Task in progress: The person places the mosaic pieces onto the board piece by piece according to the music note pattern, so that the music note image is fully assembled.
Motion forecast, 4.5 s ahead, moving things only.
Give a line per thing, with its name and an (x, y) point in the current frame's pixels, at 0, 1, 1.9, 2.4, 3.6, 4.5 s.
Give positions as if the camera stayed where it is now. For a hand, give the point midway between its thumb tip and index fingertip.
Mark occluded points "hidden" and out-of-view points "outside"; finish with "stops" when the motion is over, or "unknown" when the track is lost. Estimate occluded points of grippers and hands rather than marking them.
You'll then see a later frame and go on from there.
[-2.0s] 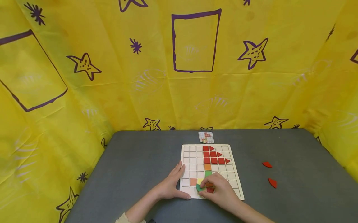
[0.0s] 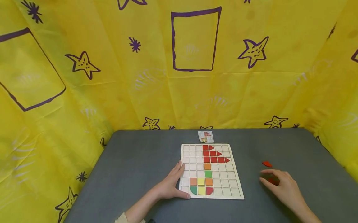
red quarter-circle mosaic piece: (273, 181) (267, 179) (261, 175) (241, 171) (200, 174) (200, 174)
right hand: (260, 178) (269, 181) (258, 177) (237, 174) (201, 172) (268, 166)

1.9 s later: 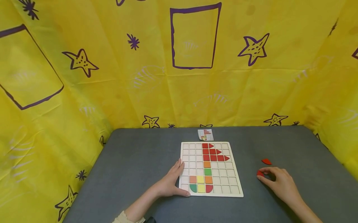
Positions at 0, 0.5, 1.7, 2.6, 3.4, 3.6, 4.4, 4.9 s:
red quarter-circle mosaic piece: (260, 173) (240, 169) (200, 172) stops
red quarter-circle mosaic piece: (267, 162) (267, 162) (267, 162) (266, 162) (261, 161) (261, 161) (246, 162) (215, 165)
right hand: (257, 175) (237, 172) (201, 171) (267, 164) (264, 162) (261, 162) (247, 164) (215, 168)

